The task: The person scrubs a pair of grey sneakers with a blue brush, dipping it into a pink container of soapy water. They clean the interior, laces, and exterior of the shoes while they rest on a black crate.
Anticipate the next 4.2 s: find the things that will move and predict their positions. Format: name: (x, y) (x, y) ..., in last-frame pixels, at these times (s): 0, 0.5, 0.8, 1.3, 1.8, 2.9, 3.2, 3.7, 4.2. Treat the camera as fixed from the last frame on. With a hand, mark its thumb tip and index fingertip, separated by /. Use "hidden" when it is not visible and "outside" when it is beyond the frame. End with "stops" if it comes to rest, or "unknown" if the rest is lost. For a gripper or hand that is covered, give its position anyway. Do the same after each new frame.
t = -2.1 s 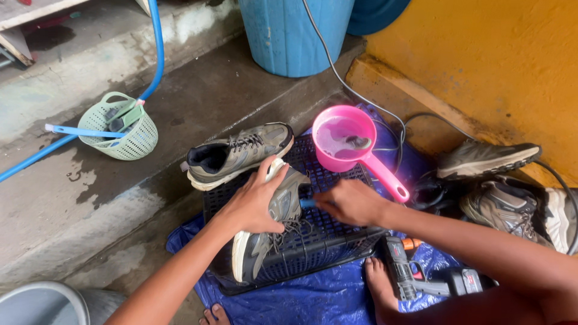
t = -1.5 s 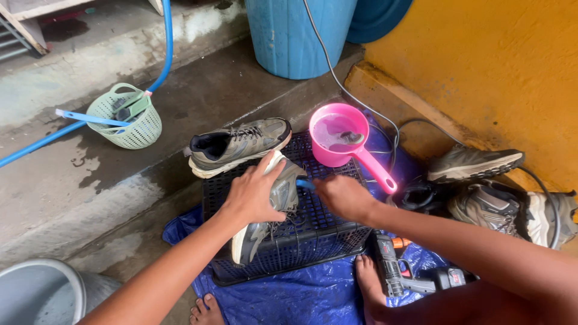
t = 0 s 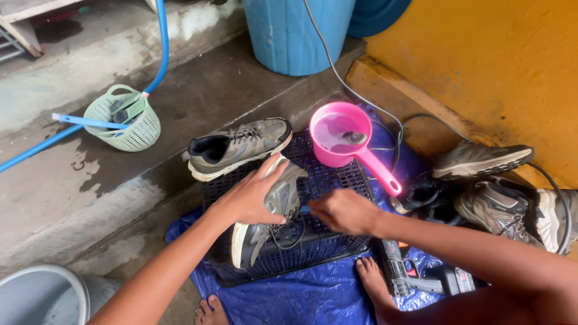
grey sneaker with white sole: (240, 147) (240, 147) (240, 147) (240, 147) (240, 147) (240, 147) (240, 147) (242, 146) (243, 172)
blue scrubbing brush: (306, 209) (312, 181) (306, 200) (306, 196) (303, 188) (302, 187) (302, 185) (298, 179) hidden
left hand: (283, 224)/(287, 164) (284, 226)/(287, 165) (283, 225)/(286, 164) (284, 225)/(288, 164) (292, 230)/(292, 165) (293, 217)/(291, 160) (291, 216)/(288, 160) (230, 169)/(220, 164) (287, 214)/(285, 154)
right hand: (312, 214)/(318, 216) (322, 186)/(323, 185) (315, 203)/(316, 202) (315, 198)/(307, 194) (313, 208)/(311, 189) (311, 201)/(307, 188) (312, 198)/(307, 185) (305, 197)/(298, 185) (310, 203)/(303, 188)

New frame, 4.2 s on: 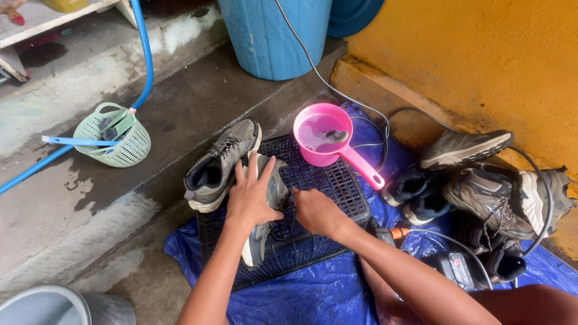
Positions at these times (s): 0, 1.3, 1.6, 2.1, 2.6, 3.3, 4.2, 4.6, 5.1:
grey sneaker with white sole: (270, 202) (258, 189) (251, 167) (265, 179) (274, 173) stops
blue scrubbing brush: hidden (292, 201) (294, 189) (291, 198) (288, 207) (287, 204) (296, 198) (293, 198) (287, 205)
left hand: (279, 217)/(272, 159) (250, 161)/(257, 143) (241, 118)/(256, 90) (279, 140)/(257, 145) (265, 158)/(260, 127) (295, 187)/(267, 138) (289, 196)/(269, 138) (287, 193)/(268, 137) (286, 191)/(265, 138)
right hand: (301, 204)/(293, 190) (293, 202)/(286, 197) (300, 192)/(293, 185) (298, 190)/(294, 186) (294, 226)/(295, 205) (301, 233)/(296, 207) (300, 211)/(299, 193) (296, 211)/(294, 192) (296, 228)/(290, 205)

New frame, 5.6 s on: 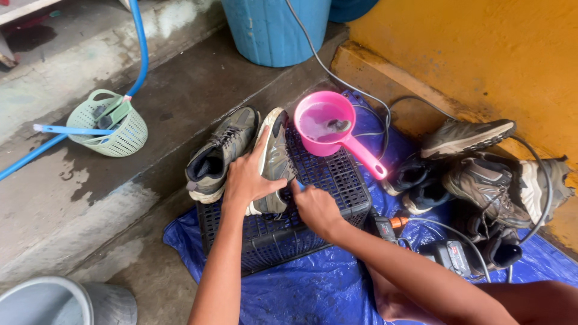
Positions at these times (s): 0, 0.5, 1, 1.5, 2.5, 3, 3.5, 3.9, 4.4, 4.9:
blue scrubbing brush: (298, 185) (287, 194) (293, 189) (288, 191) (284, 190) (294, 183) (305, 185) (298, 181) (298, 186) (328, 182)
right hand: (306, 199)/(296, 177) (297, 214)/(291, 194) (296, 202)/(291, 182) (298, 204)/(293, 187) (299, 201)/(289, 194) (302, 189)/(298, 184) (315, 184)/(310, 181) (304, 187)/(298, 181) (306, 187)/(301, 182) (343, 182)/(345, 178)

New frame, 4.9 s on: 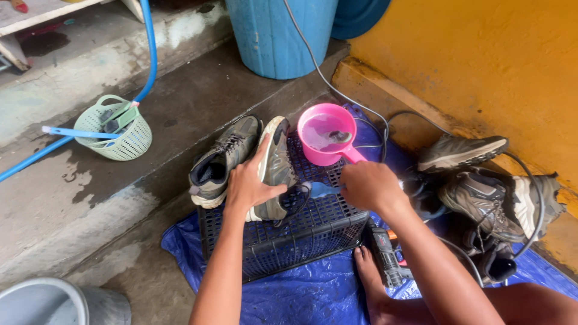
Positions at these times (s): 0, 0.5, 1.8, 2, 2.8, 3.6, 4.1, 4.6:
grey sneaker with white sole: (275, 170) (283, 181) (275, 181) (272, 184) (273, 190) stops
blue scrubbing brush: (329, 190) (360, 136) (330, 131) (310, 162) (308, 195) stops
left hand: (283, 187)/(267, 135) (275, 186)/(268, 150) (267, 191)/(265, 204) (259, 186)/(258, 191) (266, 181)/(264, 174) (257, 168)/(258, 167) (251, 190)/(258, 163) (258, 169)/(262, 175)
right hand: (343, 191)/(345, 187) (371, 149)/(365, 141) (343, 138)/(342, 138) (327, 174)/(319, 163) (278, 185)/(285, 175) (281, 173)/(282, 167) (294, 187)/(287, 166) (280, 171)/(283, 173)

